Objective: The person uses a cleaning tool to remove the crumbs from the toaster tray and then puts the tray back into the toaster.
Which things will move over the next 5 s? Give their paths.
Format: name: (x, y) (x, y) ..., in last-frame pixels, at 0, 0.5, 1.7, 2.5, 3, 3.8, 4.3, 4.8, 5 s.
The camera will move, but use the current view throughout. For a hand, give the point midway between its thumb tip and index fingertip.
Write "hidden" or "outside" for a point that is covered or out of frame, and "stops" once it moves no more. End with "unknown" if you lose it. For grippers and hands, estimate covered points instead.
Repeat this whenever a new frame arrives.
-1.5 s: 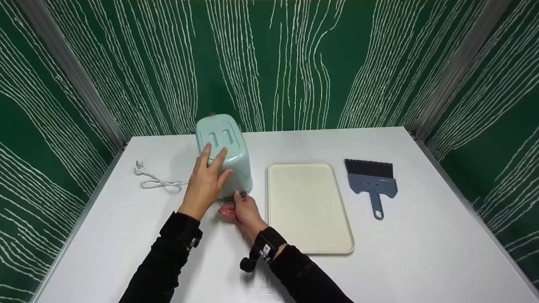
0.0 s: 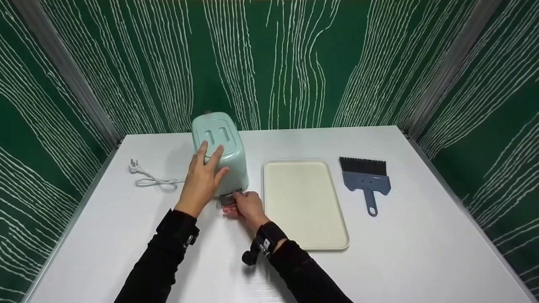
right hand: (244, 195) (247, 196) (241, 199) (243, 202) (243, 204) (245, 208) (245, 209) stops

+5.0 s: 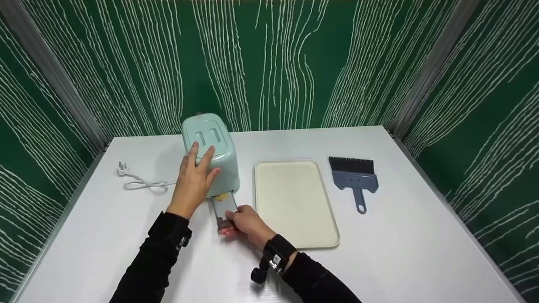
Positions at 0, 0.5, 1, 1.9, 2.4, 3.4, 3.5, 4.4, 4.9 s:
metal toaster crumb tray: (224, 209) (225, 211) (225, 214) (227, 218) (230, 222) (254, 201) (256, 199) (272, 181) (274, 177)
left hand: (228, 156) (228, 157) (227, 157) (227, 158) (227, 157) (228, 156) (229, 156) (261, 164) (276, 178)
right hand: (238, 213) (239, 216) (239, 221) (241, 229) (246, 233) (268, 214) (270, 212) (284, 195) (285, 190)

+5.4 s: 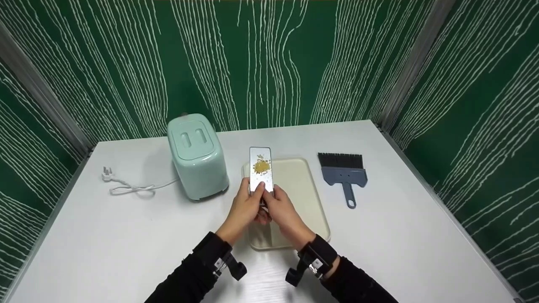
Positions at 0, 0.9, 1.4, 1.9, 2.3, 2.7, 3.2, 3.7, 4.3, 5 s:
metal toaster crumb tray: (261, 173) (262, 173) (264, 182) (262, 185) (263, 186) (262, 187) (268, 190) (264, 191) stops
left hand: (274, 180) (273, 182) (273, 188) (270, 190) (271, 193) (270, 193) (273, 193) (266, 197) (264, 201) (264, 201)
right hand: (271, 188) (272, 187) (298, 182) (349, 181) (361, 190) (368, 192) (369, 186) stops

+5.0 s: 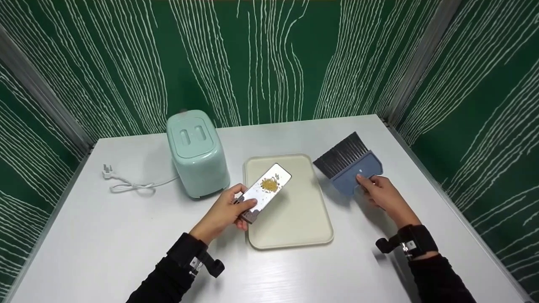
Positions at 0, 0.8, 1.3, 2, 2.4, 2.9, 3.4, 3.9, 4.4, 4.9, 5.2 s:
metal toaster crumb tray: (265, 191) (258, 194) (253, 202) (259, 195) (263, 191) (266, 191) (267, 192) (255, 199) (251, 202) (256, 195) (260, 192)
blue hand brush with black bristles: (350, 167) (307, 167) (286, 174) (298, 173) (304, 169) (312, 170) (316, 161) (292, 180) (286, 182) (292, 181) (299, 178)
right hand: (372, 181) (336, 183) (316, 188) (327, 187) (333, 184) (342, 183) (343, 178) (326, 195) (318, 197) (322, 195) (329, 192)

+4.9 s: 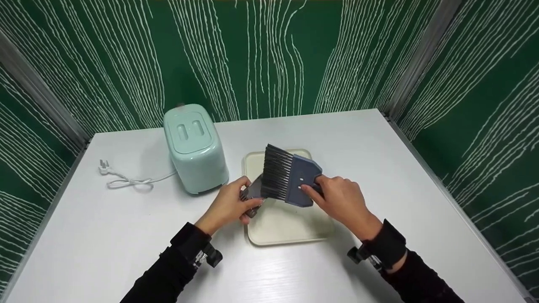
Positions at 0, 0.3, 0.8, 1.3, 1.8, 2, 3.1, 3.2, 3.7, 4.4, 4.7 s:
metal toaster crumb tray: (255, 191) (259, 188) (266, 186) (267, 186) (258, 188) (255, 191) (264, 186) stops
blue hand brush with black bristles: (291, 177) (299, 173) (310, 168) (319, 160) (299, 174) (293, 178) (303, 172) (306, 171) (316, 163) (311, 165) (310, 169)
right hand: (322, 191) (329, 188) (340, 184) (347, 177) (332, 192) (327, 195) (336, 188) (338, 187) (345, 179) (342, 182) (342, 184)

